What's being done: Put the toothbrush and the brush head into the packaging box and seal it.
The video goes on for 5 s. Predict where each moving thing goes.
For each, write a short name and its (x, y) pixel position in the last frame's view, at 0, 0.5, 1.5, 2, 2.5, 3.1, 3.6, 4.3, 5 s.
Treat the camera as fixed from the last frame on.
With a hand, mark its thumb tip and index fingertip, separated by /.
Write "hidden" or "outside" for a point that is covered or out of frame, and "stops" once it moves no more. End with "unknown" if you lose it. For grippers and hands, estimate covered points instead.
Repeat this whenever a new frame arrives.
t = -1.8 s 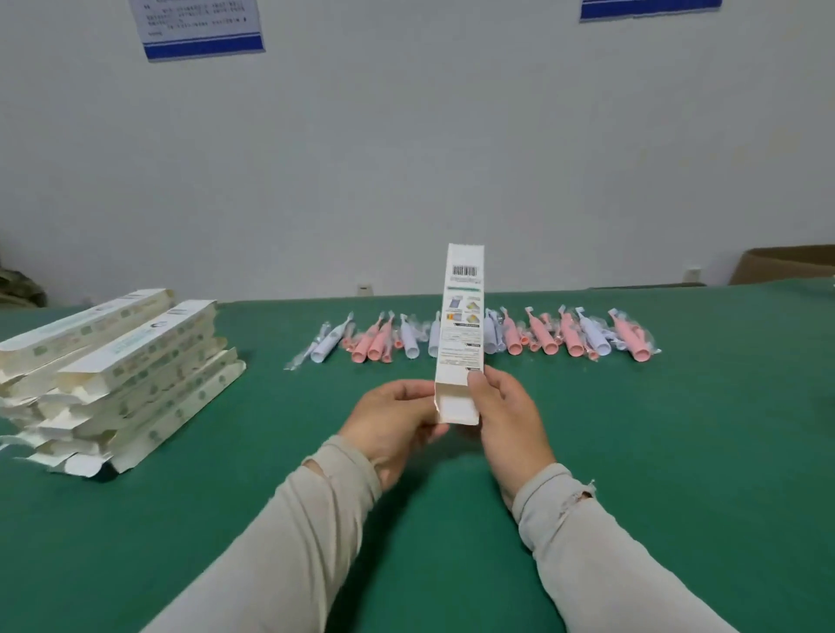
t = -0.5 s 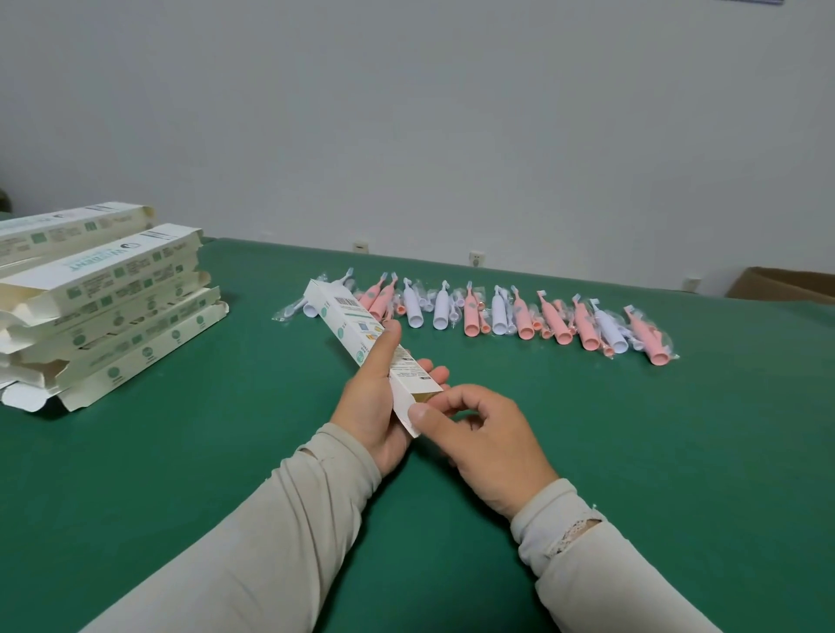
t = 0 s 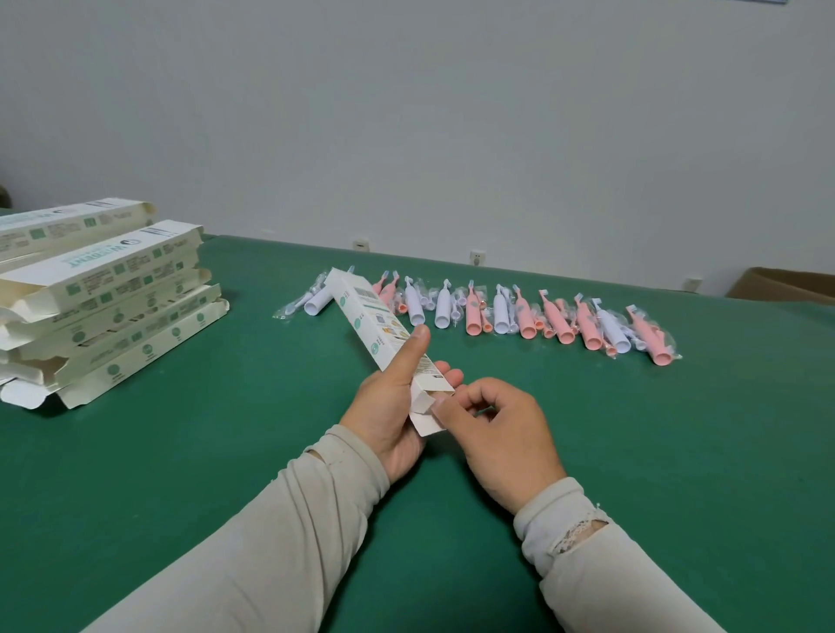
white Wisdent packaging box: (385, 342) (374, 344) (397, 341) (459, 378) (446, 371) (430, 358) (430, 370) (435, 362) (417, 348)
pink electric toothbrush: (650, 337) (650, 337) (650, 337) (650, 337) (650, 337) (653, 327) (641, 328) (674, 362) (503, 402)
left hand: (432, 329)/(438, 343) (410, 320)/(420, 329) (426, 322)/(440, 345) (452, 413)/(436, 356) (447, 396)/(430, 341) (430, 384)/(412, 336) (440, 398)/(421, 340) (447, 386)/(426, 340) (418, 372)/(398, 324)
right hand: (434, 399)/(447, 416) (433, 401)/(433, 393) (439, 397)/(449, 400) (532, 346)/(533, 344) (537, 351)/(515, 359) (661, 328)/(671, 327) (651, 317)/(640, 303) (670, 357)/(660, 354) (504, 412)/(504, 376)

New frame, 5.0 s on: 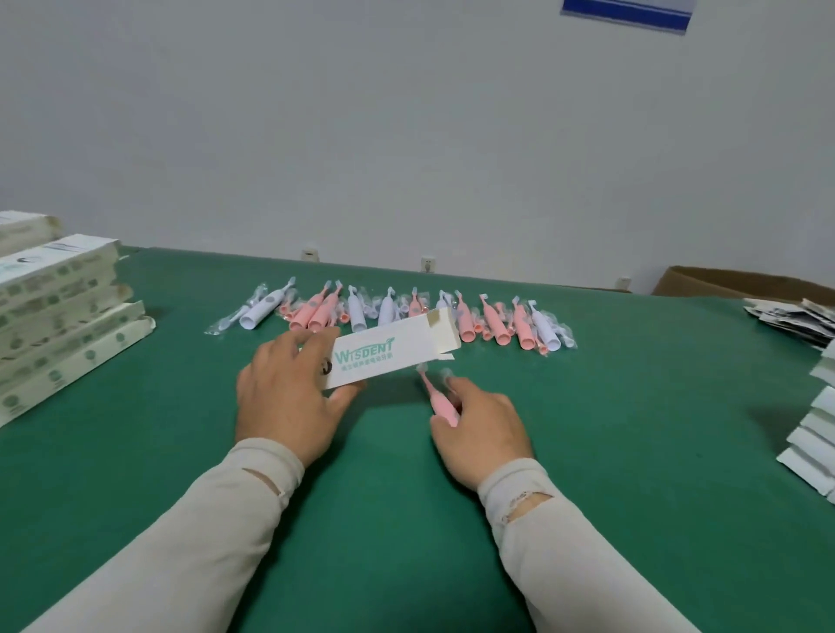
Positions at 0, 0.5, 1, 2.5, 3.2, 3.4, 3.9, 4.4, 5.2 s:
white Wisdent packaging box: (352, 359) (336, 359) (351, 367) (358, 368) (358, 372) (350, 366) (354, 368) (359, 373) (365, 383)
pink electric toothbrush: (444, 406) (496, 353) (524, 339) (446, 361) hidden hidden hidden hidden hidden
wrapped pink brush head: hidden (498, 433) (498, 433) (498, 433) (498, 433) (498, 433) (495, 382) (465, 374) (472, 380)
left hand: (354, 383)/(333, 336) (342, 378)/(320, 332) (357, 388)/(342, 339) (365, 392)/(346, 339) (359, 397)/(345, 338) (336, 390)/(331, 345) (339, 391)/(334, 349) (344, 392)/(342, 350) (345, 401)/(352, 350)
right hand: (439, 416)/(440, 381) (484, 345)/(491, 375) (516, 326)/(513, 331) (462, 365)/(453, 358) (442, 379)/(434, 371) (507, 356)/(496, 346) (491, 380)/(506, 401) (459, 366)/(455, 368) (477, 372)/(470, 358)

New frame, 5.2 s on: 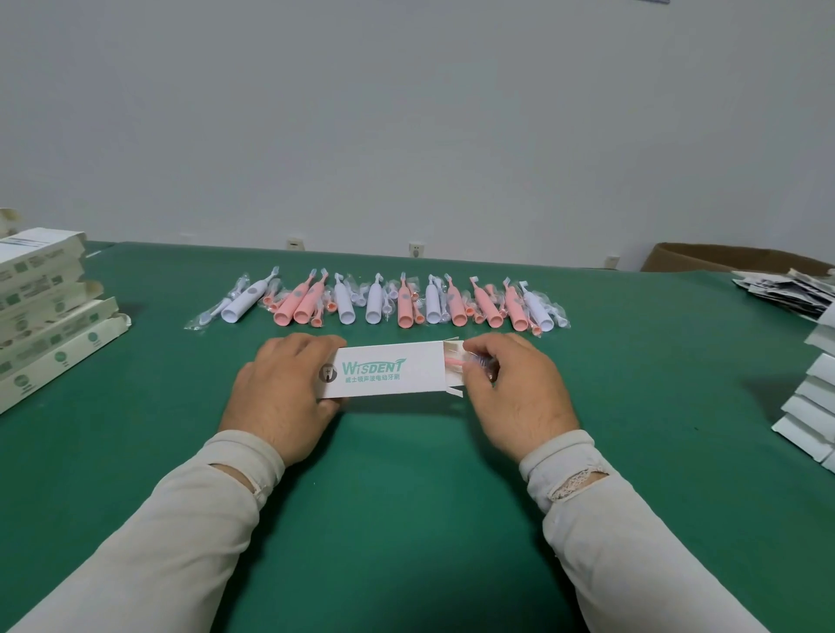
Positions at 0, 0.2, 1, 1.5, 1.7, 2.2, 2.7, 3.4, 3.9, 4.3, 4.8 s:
white Wisdent packaging box: (355, 372) (356, 371) (357, 374) (336, 358) (337, 360) (341, 362) (343, 360) (348, 360) (351, 362) (359, 369) (358, 371)
wrapped pink brush head: (463, 375) (463, 375) (463, 375) (463, 375) (456, 382) (469, 395) (474, 390) (474, 328) (437, 345) (444, 357) hidden
left hand: (335, 391)/(340, 338) (336, 391)/(339, 339) (345, 390)/(344, 341) (319, 382)/(312, 339) (323, 384)/(316, 343) (328, 387)/(321, 342) (328, 383)/(323, 342) (333, 383)/(328, 337) (335, 384)/(330, 336) (338, 388)/(340, 340) (342, 392)/(341, 343)
right hand: (471, 355)/(463, 341) (461, 355)/(454, 351) (436, 385)/(438, 362) (481, 367)/(490, 353) (476, 379)/(472, 389) (463, 390)/(466, 368) (480, 360)/(476, 358) (503, 323)/(508, 321) (466, 340)/(462, 333) (458, 347)/(469, 352) (473, 352)/(474, 342)

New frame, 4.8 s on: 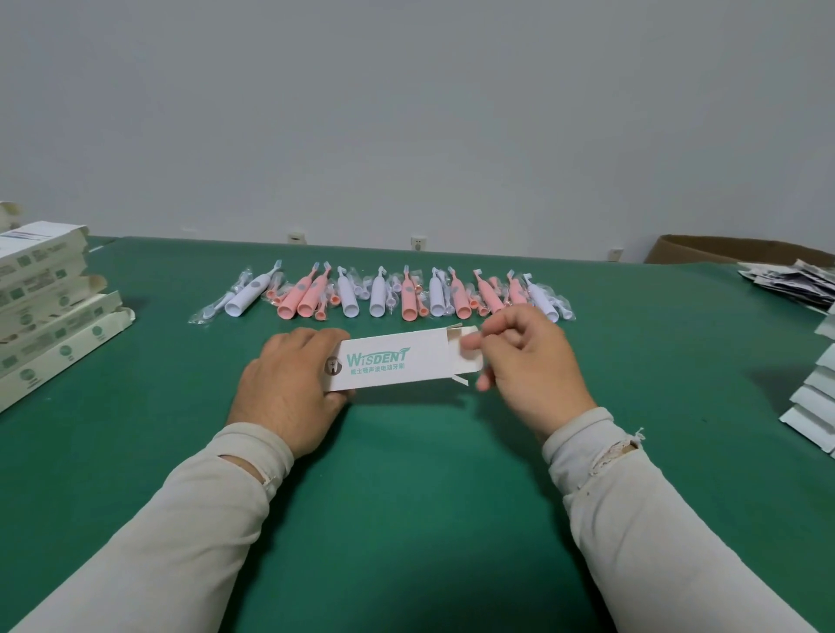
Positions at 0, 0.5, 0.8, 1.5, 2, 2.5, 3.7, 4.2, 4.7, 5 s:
white Wisdent packaging box: (363, 363) (358, 358) (363, 362) (362, 355) (360, 357) (356, 355) (686, 424) (821, 431) outside (689, 435)
left hand: (347, 384)/(345, 335) (344, 383)/(342, 336) (349, 387)/(347, 338) (349, 381)/(343, 331) (348, 379)/(346, 333) (347, 376)/(338, 327) (502, 412)/(481, 381) unknown
right hand: (479, 343)/(480, 333) (458, 365)/(450, 311) (459, 355)/(447, 328) (461, 340)/(450, 312) (457, 338)/(452, 333) (444, 344)/(435, 328) (579, 381)/(595, 371) (572, 274)/(576, 279) (620, 301)/(620, 303) (483, 332)/(479, 342)

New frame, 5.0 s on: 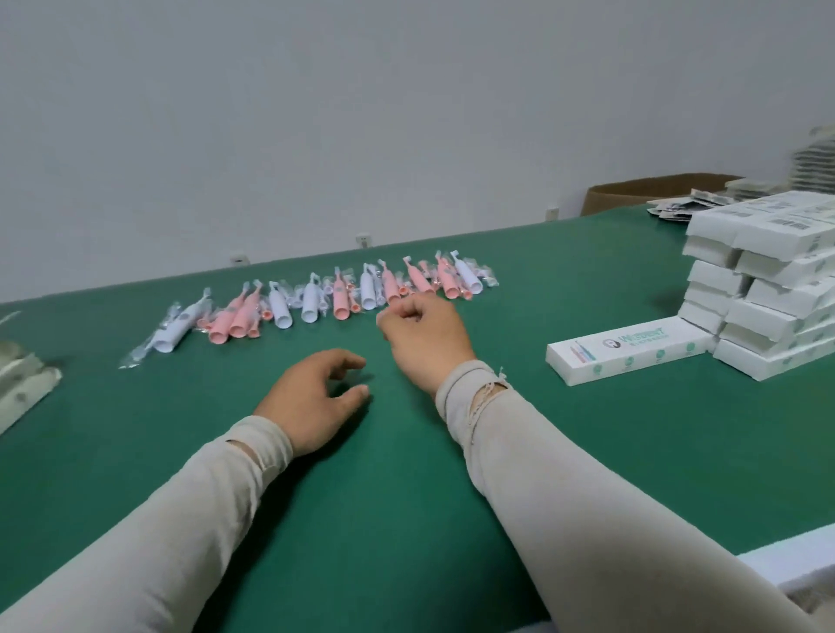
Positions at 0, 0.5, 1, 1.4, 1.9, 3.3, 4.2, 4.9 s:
white Wisdent packaging box: outside outside outside (199, 272) (314, 313) (186, 336) (181, 357) (191, 344)
left hand: (368, 390)/(366, 367) (234, 415)/(230, 402) outside (193, 343)/(184, 309) (258, 331)/(268, 324) (249, 328)/(255, 319) (200, 317)/(247, 313) (223, 316)/(256, 308)
right hand: (384, 317)/(381, 327) (294, 399)/(291, 395) (288, 398)/(285, 399) (286, 345)/(283, 350) (337, 338)/(314, 338) (269, 383)/(291, 396) (275, 376)/(269, 373) (278, 373)/(273, 369)

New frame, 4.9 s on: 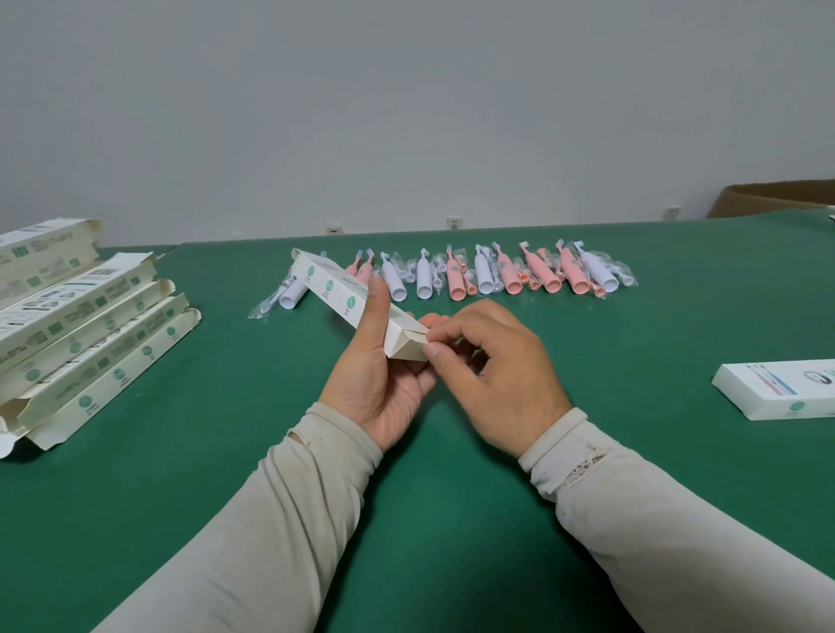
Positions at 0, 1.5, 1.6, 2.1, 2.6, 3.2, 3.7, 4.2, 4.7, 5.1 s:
white Wisdent packaging box: (359, 303) (391, 338) (387, 336) (385, 344) (370, 344) (364, 346) (369, 349) (372, 341) (366, 357) (365, 344)
white electric toothbrush: (598, 269) (598, 269) (598, 269) (598, 269) (598, 269) (592, 266) (603, 261) (536, 285) (508, 360) (512, 348)
wrapped white brush heads: (622, 271) (622, 271) (622, 271) (622, 271) (622, 271) hidden hidden hidden (498, 350) (518, 332)
left hand: (387, 279)/(408, 275) (432, 352)/(420, 308) (429, 349)/(413, 309) (429, 356)/(416, 315) (414, 357)/(399, 312) (411, 364)/(394, 317) (414, 369)/(399, 321) (410, 362)/(396, 308) (411, 364)/(393, 309) (409, 351)/(389, 296)
right hand: (431, 347)/(426, 342) (479, 309)/(458, 319) (474, 319)/(469, 307) (489, 340)/(465, 280) (529, 282)/(522, 251) (597, 269)/(592, 261) (601, 266)/(599, 251) (531, 298)/(543, 298) (510, 366)/(519, 351) (496, 361)/(516, 339)

